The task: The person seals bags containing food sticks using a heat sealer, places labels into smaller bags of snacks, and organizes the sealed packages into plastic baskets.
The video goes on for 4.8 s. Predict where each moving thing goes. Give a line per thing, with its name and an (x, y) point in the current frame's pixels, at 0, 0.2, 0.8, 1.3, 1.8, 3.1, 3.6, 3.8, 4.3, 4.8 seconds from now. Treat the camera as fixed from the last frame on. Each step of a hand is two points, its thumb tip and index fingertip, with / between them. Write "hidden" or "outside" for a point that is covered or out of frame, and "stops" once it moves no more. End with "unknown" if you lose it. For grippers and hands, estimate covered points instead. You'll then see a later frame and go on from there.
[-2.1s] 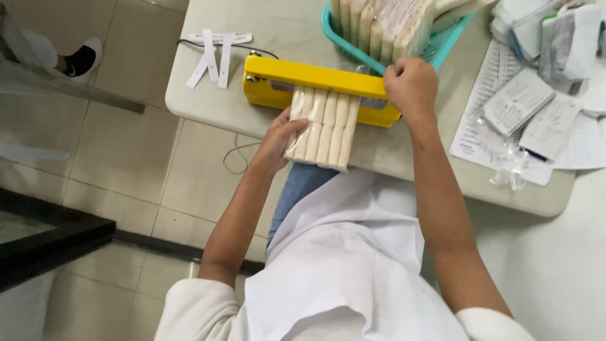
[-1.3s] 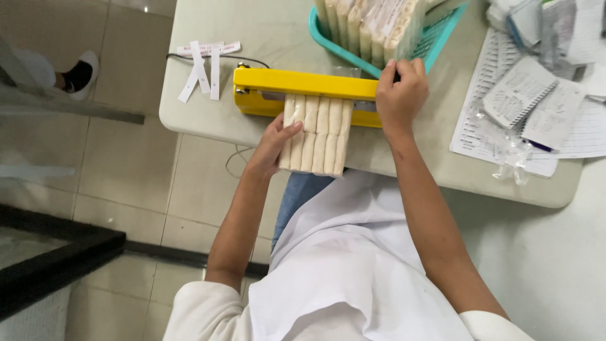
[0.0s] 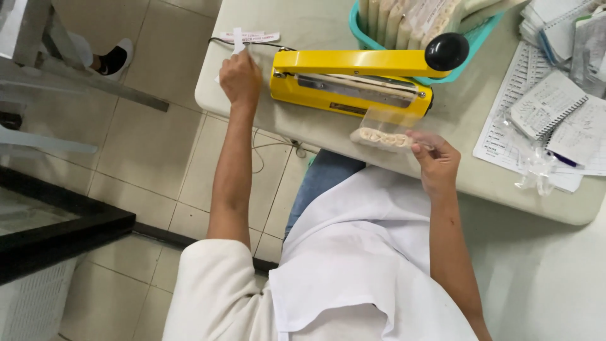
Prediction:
clear bag of food sticks: (384, 134) (385, 133) (389, 136) (390, 139) (389, 140) (392, 140) (400, 140) (401, 139) (397, 138) (367, 138)
white paper label strip: (255, 57) (256, 57) (379, 106) (374, 110) (361, 107) (410, 128) (414, 127) (411, 126) (402, 126) (382, 97)
left hand: (246, 59)/(247, 59) (253, 57)/(257, 56) (380, 107)/(379, 104) (375, 111)/(377, 108) (364, 110)/(366, 104) (405, 113)/(410, 113) (397, 128)/(400, 123) (396, 129)/(401, 117) (373, 143)/(375, 89) (364, 115)/(361, 117)
right hand: (412, 144)/(413, 137) (413, 138)/(417, 132) (419, 132)/(419, 125) (419, 139)/(420, 132) (418, 139)/(420, 132) (416, 139)/(419, 129) (421, 132)/(420, 123) (435, 132)/(420, 125) (443, 123)/(427, 122) (406, 83)/(420, 87)

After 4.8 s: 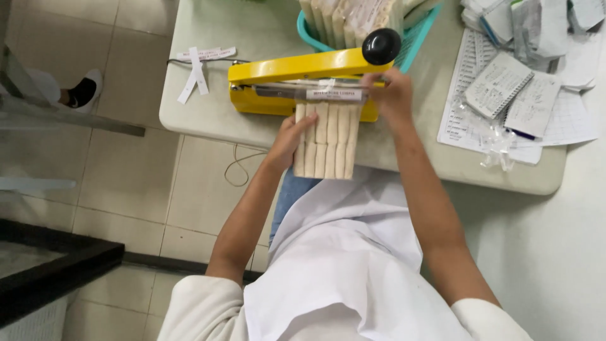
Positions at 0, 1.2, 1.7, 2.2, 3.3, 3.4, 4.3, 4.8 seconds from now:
yellow heat sealer: (305, 83) (303, 83) (330, 93) stops
clear bag of food sticks: (327, 135) (316, 130) (300, 71) outside hidden hidden hidden hidden
clear bag of food sticks: hidden outside outside outside hidden hidden (401, 150) (389, 160)
white paper label strip: (334, 95) (322, 89) (327, 9) hidden hidden hidden hidden hidden
left hand: (319, 114)/(319, 116) (310, 106)/(311, 104) (307, 36)/(292, 35) outside unknown
right hand: (356, 78)/(370, 80) (373, 52)/(372, 69) (414, 98)/(420, 85) (412, 137)/(419, 130) (466, 90)/(516, 71) (460, 105)/(517, 69) (403, 167)/(414, 147) (419, 154)/(415, 151)

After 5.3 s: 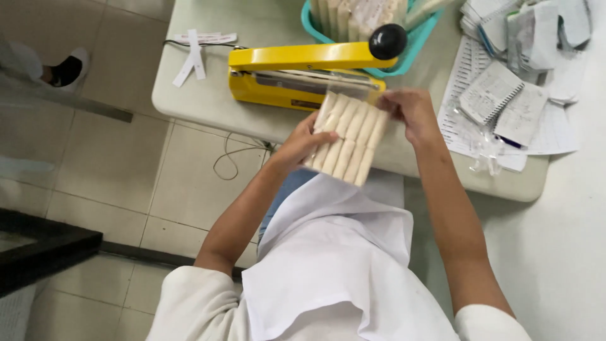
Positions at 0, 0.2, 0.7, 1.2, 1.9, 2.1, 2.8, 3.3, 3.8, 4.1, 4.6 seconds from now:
clear bag of food sticks: (348, 135) (319, 118) (311, 120) (308, 123) (309, 112) (331, 117) (353, 129) (346, 129) (332, 135) stops
white paper label strip: (197, 54) (197, 54) (197, 54) (197, 54) (197, 54) (197, 54) (196, 47) (232, 75) (353, 100) (361, 102) (371, 119)
left hand: (340, 139)/(335, 112) (309, 121)/(303, 104) (295, 113)/(293, 100) (294, 105)/(293, 94) (298, 107)/(299, 93) (307, 124)/(313, 101) (204, 61)/(193, 61) (226, 72)/(231, 71) (335, 102)/(340, 99) (351, 104)/(350, 99) (366, 120)/(363, 108)
right hand: (384, 93)/(382, 99) (349, 70)/(359, 65) (346, 29)/(374, 48) (370, 54)/(372, 74) (382, 64)/(403, 44) (346, 118)/(352, 114) (370, 134)/(372, 122) (370, 127)/(370, 123) (368, 133)/(368, 130) (363, 131)/(367, 127) (356, 132)/(364, 122)

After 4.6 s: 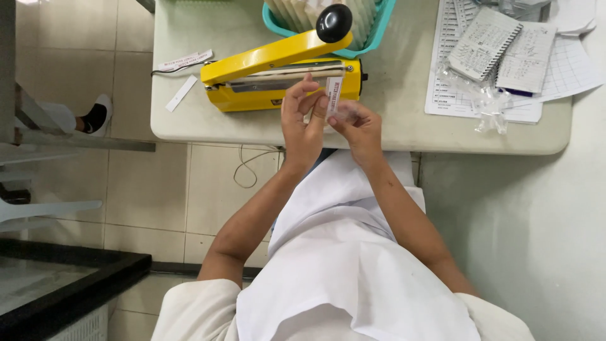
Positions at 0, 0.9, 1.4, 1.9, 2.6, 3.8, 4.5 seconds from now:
clear bag of food sticks: (327, 121) (320, 121) (320, 120) (320, 118) (305, 125) (290, 119) outside
white paper label strip: (332, 98) (329, 105) (326, 109) (324, 107) (300, 83) (286, 75) hidden
left hand: (324, 100)/(317, 89) (309, 103)/(310, 99) (309, 117)/(311, 109) (303, 111)/(306, 102) (291, 112)/(295, 103) (280, 101)/(283, 96) outside
right hand: (322, 115)/(329, 103) (330, 110)/(336, 99) (339, 105)/(340, 98) (343, 100)/(341, 92) (332, 72)/(331, 71) (337, 24)/(342, 48) outside

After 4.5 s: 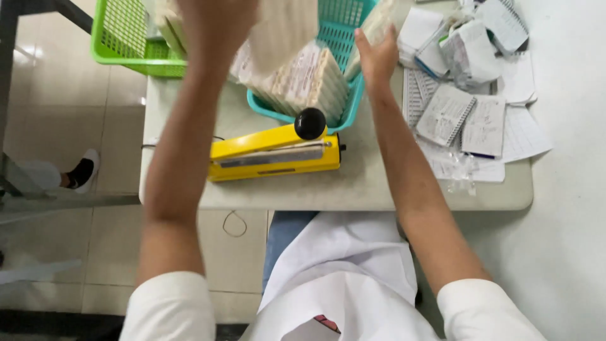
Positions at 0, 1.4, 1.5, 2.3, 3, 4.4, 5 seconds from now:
yellow heat sealer: (275, 153) (275, 153) (275, 153) (275, 153) (275, 153) (258, 142) (257, 150)
clear bag of food sticks: (377, 30) (354, 177) (355, 177) (344, 214) (337, 200) (277, 176) (278, 181)
left hand: (248, 18)/(243, 3) (343, 199)/(345, 180) (343, 199)/(345, 180) (327, 214)/(335, 201) (322, 211)/(317, 178) (257, 179)/(254, 160) (266, 187)/(256, 162)
right hand: (361, 33)/(390, 32) (361, 197)/(371, 162) (362, 190)/(366, 170) (358, 209)/(352, 203) (369, 156)/(367, 159) (315, 105)/(324, 120) (312, 115)/(326, 103)

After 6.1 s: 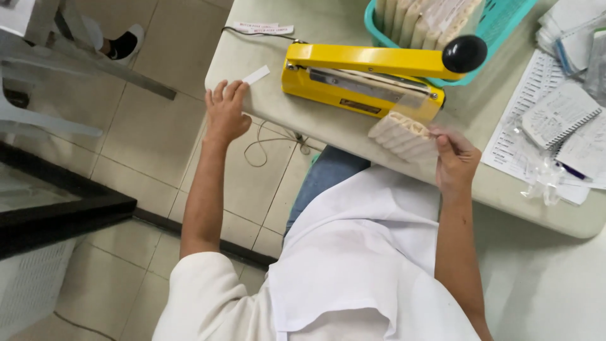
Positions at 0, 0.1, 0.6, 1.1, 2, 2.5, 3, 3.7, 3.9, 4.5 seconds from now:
clear bag of food sticks: (405, 134) (405, 137) (405, 134) (404, 138) (414, 147) stops
white paper label strip: (252, 78) (257, 89) (264, 101) (381, 107) (420, 143) (439, 142) (432, 145) (425, 140) (421, 134) (428, 144)
left hand: (245, 115)/(247, 87) (249, 118)/(250, 96) (268, 107)/(263, 102) (398, 110)/(396, 101) (437, 141)/(447, 124) (441, 131)/(443, 130) (429, 134)/(437, 133) (419, 130)/(428, 122) (424, 136)/(440, 122) (418, 138)/(424, 135)
right hand: (438, 135)/(435, 133) (438, 135)/(435, 133) (435, 136)/(435, 132) (425, 139)/(427, 134) (428, 144)/(427, 133) (423, 146)/(425, 133) (421, 146)/(423, 135) (422, 145)/(426, 137) (427, 146)/(427, 136) (428, 146)/(429, 134)

